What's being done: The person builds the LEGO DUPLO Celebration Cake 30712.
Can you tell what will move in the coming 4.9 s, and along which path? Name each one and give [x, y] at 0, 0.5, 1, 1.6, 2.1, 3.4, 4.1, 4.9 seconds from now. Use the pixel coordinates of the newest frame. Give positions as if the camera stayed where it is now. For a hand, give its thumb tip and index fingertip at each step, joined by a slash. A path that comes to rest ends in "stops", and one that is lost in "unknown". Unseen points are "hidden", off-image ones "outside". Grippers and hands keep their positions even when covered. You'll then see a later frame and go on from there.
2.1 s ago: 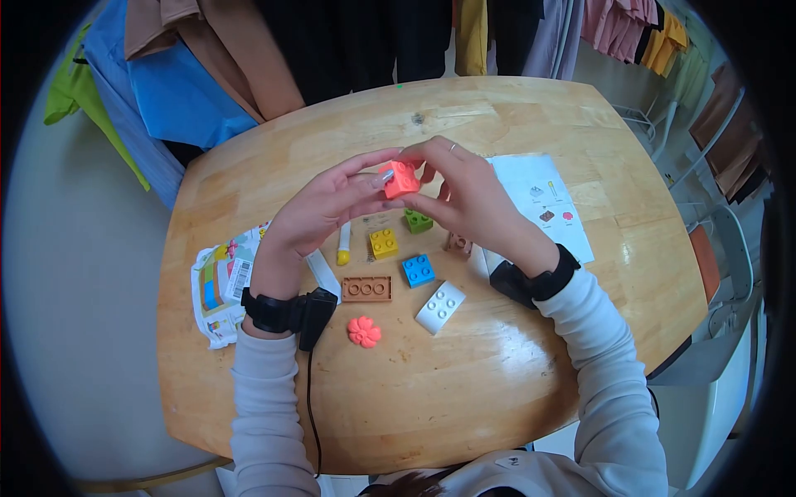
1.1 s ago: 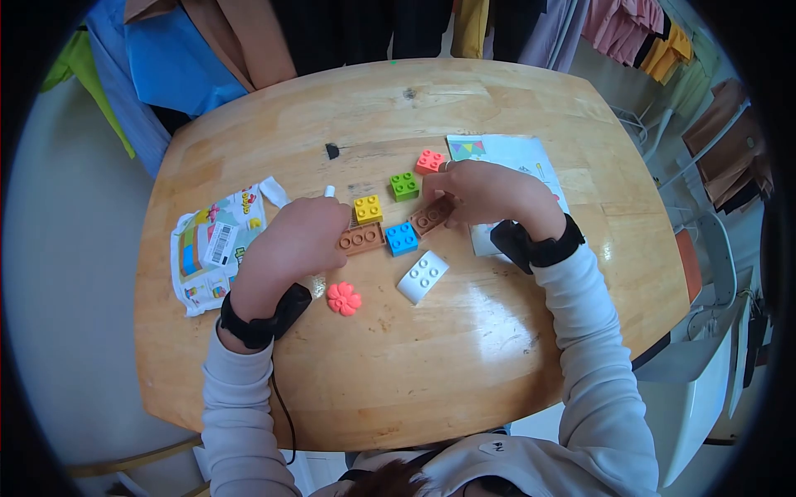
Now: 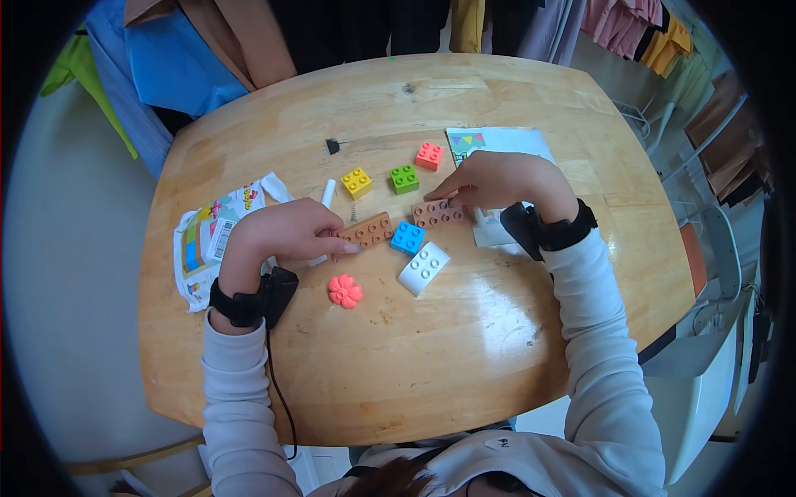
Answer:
brown eight-stud plate: [366, 232] [365, 220] [360, 231] [357, 217] [419, 339] [454, 329] [459, 321] [457, 327]
brown eight-stud plate: [438, 212] [429, 215] [426, 206] [472, 272] [448, 301] [442, 274] [426, 288] [432, 271]
left hand: [358, 250]/[324, 253] [357, 237]/[348, 209] [346, 250]/[335, 221] [344, 241]/[342, 209] [389, 364]/[400, 338] [419, 352]/[428, 329] [429, 345]/[438, 317] [430, 363]/[435, 314]
right hand: [459, 205]/[437, 194] [454, 213]/[444, 191] [451, 224]/[455, 195] [500, 280]/[496, 258] [482, 302]/[476, 290] [484, 296]/[468, 257] [464, 296]/[445, 271] [480, 297]/[474, 275]

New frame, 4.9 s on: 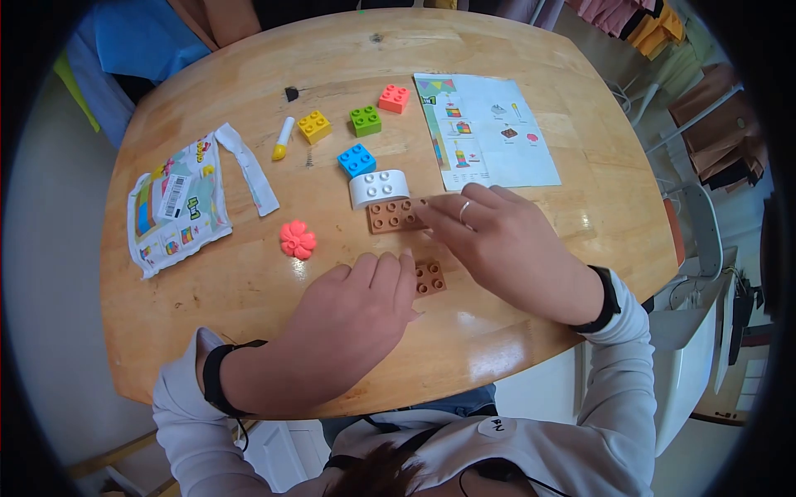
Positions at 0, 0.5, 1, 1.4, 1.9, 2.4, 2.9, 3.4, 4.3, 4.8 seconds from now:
yellow square brick: [313, 127] [313, 127] [313, 127] [313, 127] [313, 127] [313, 127] [313, 127] [338, 128] [347, 129] [360, 124]
lime green square brick: [366, 121] [366, 121] [366, 121] [366, 121] [366, 121] [366, 121] [366, 121] [357, 119] [344, 108] [337, 119]
brown eight-stud plate: [427, 278] [411, 287] [415, 283] [409, 287] [415, 299] [413, 293] stops
left hand: [396, 319]/[400, 260] [371, 327]/[369, 315] [376, 326]/[375, 314] [369, 328]/[371, 313] [375, 329]/[380, 313] [370, 324]/[380, 293] [294, 128]/[303, 94] [334, 144]/[325, 115] [351, 115]/[314, 97] [328, 134]/[348, 102]
right hand: [452, 241]/[444, 215] [451, 305]/[438, 283] [450, 315]/[445, 299] [455, 296]/[439, 278] [454, 302]/[436, 285] [469, 306]/[452, 283] [429, 82]/[406, 68] [381, 115]/[357, 101] [359, 137]/[333, 102] [361, 135]/[372, 107]

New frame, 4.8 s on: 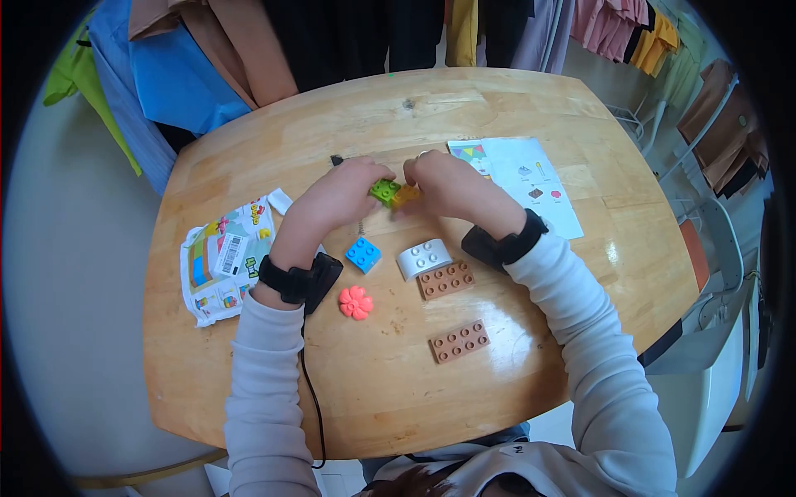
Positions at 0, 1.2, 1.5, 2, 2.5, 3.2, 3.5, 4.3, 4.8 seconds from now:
coral pink square brick: [432, 168] [432, 168] [432, 168] [432, 168] [432, 168] [406, 219] [453, 251] [477, 343] [478, 340]
yellow square brick: [405, 196] [473, 348] [472, 342] [475, 340] [476, 335] [476, 335] [476, 335] hidden hidden
lime green square brick: [384, 191] [445, 314] [462, 351] [461, 351] [448, 341] [448, 341] [448, 341] hidden hidden
blue square brick: [363, 255] [363, 255] [363, 255] [363, 255] [363, 255] [385, 220] [422, 260] [459, 348] [449, 349]
left hand: [377, 205]/[392, 175] [434, 362]/[443, 346] [435, 356]/[442, 340] [445, 364]/[441, 332] [424, 323]/[398, 275] [385, 228]/[380, 207] [422, 279]/[417, 244] [450, 368]/[444, 334] [447, 380]/[442, 325]
right hand: [407, 206]/[415, 180] [486, 347]/[477, 322] [489, 334]/[478, 322] [480, 352]/[461, 317] [515, 282]/[491, 249] [412, 229]/[400, 206] [464, 263]/[459, 235] [487, 349]/[482, 330] [521, 347]/[491, 307]

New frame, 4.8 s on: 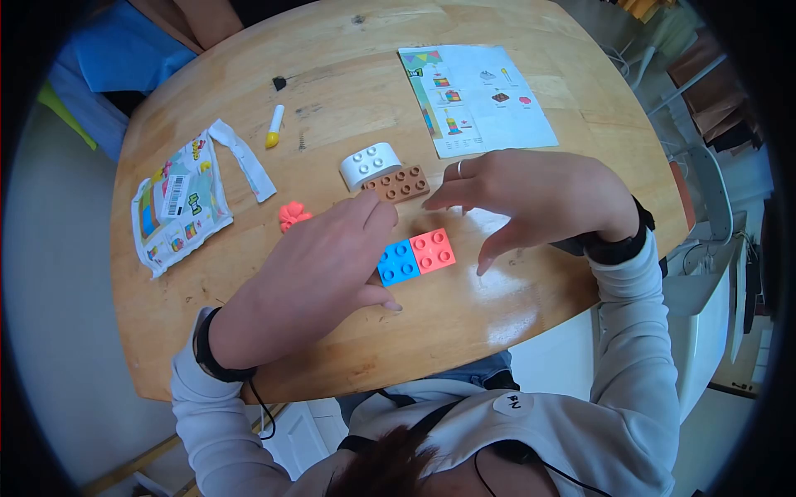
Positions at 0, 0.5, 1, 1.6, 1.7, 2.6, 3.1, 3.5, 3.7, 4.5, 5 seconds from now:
coral pink square brick: [433, 251] [421, 267] [420, 264] [420, 263] [419, 263] [437, 242] [433, 243] [428, 240] [429, 245] [421, 246] [423, 251]
blue square brick: [397, 262] [402, 262] [400, 261] [401, 261] [401, 261] [400, 251] [402, 251] [403, 250] [404, 250] [400, 249] [390, 245]
left hand: [398, 302]/[386, 234] [401, 288]/[384, 243] [400, 284]/[382, 244] [399, 278]/[380, 245] [398, 279]/[380, 244] [402, 280]/[381, 233] [400, 280]/[386, 229] [397, 276]/[380, 230] [397, 277]/[377, 231] [405, 267]/[382, 232] [397, 274]/[378, 233]
right hand: [486, 260]/[447, 211] [421, 284]/[421, 239] [419, 273]/[417, 232] [422, 273]/[418, 231] [421, 273]/[419, 231] [441, 269]/[416, 224] [458, 247]/[412, 210] [439, 264]/[425, 207] [438, 274]/[431, 227] [437, 244]/[431, 228] [443, 250]/[436, 240]

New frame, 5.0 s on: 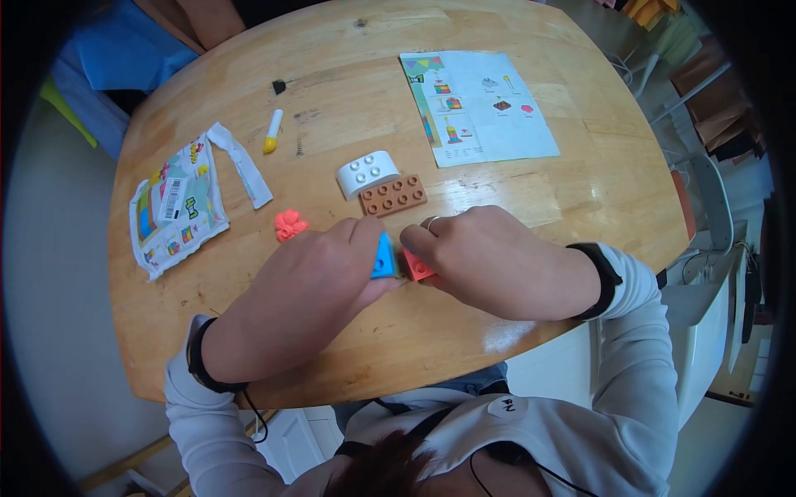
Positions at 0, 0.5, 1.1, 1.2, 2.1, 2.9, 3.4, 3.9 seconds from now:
lime green square brick: hidden [368, 254] [382, 281] [385, 283] hidden hidden hidden hidden
blue square brick: [384, 257] [357, 217] [381, 247] [376, 251] [383, 264] [384, 269] [374, 257] [372, 260]
left hand: [390, 287]/[372, 245] [379, 219]/[331, 212] [399, 261]/[394, 228] [386, 270]/[385, 232] [374, 290]/[371, 253] [395, 300]/[364, 242] [353, 288]/[339, 222] [351, 295]/[335, 236]
right hand: [438, 264]/[431, 253] [431, 260]/[429, 244] [429, 269]/[435, 257] [425, 266]/[426, 247] [419, 273]/[421, 241] [418, 279]/[408, 236] [439, 251]/[430, 227] [431, 206]/[433, 179]

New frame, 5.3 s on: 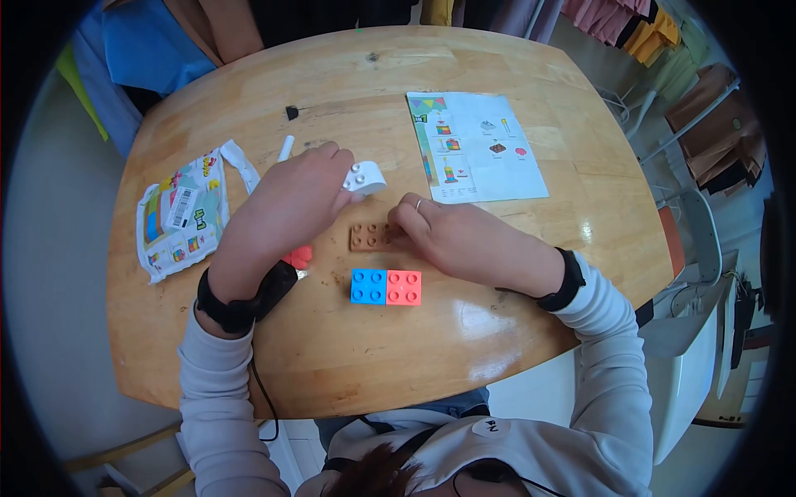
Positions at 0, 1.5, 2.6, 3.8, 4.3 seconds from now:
brown eight-stud plate: [374, 237] [392, 220] [371, 294] [373, 287] [356, 301]
white curved brick: [362, 179] [218, 154] [222, 155] [232, 152] [221, 150]
left hand: [349, 193]/[345, 169] [201, 181]/[189, 152] [205, 175]/[195, 154] [212, 172]/[203, 150] [199, 171]/[189, 146]
right hand: [421, 242]/[414, 220] [410, 234]/[412, 209] [390, 315]/[398, 291] [388, 308]/[390, 282] [360, 307]/[381, 270]

